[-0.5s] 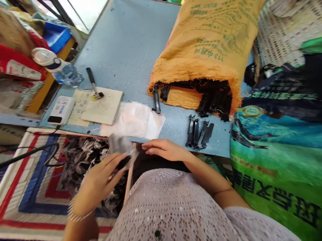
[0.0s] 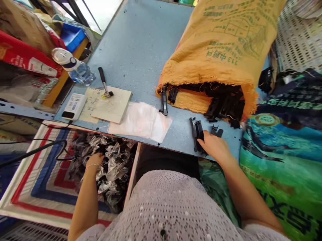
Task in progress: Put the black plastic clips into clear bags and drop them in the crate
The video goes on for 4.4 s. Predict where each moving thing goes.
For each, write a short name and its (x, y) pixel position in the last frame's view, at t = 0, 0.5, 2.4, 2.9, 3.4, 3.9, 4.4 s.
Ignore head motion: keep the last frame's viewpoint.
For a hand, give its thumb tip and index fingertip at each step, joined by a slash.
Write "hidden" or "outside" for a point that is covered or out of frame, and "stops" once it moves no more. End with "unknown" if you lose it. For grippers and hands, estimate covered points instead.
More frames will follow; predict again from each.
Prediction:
pair of black plastic clips: (197, 135) (175, 126) hidden hidden hidden hidden hidden
pair of black plastic clips: (216, 133) (216, 133) (212, 143) (197, 136) (152, 108) (142, 110) (141, 121)
clear plastic bag: hidden hidden hidden hidden (143, 122) (137, 123) (132, 126)
left hand: (106, 153)/(104, 156) (144, 120)/(142, 122) (106, 170)/(101, 172) (127, 132)/(129, 132) (140, 119)/(134, 119) (130, 120)/(134, 116) (121, 125)/(127, 121)
right hand: (199, 139)/(203, 136) (176, 133)/(172, 128) (216, 139)/(210, 131) (197, 143)/(199, 135) (154, 114)/(150, 115) (147, 118)/(143, 116) (144, 129)/(147, 127)

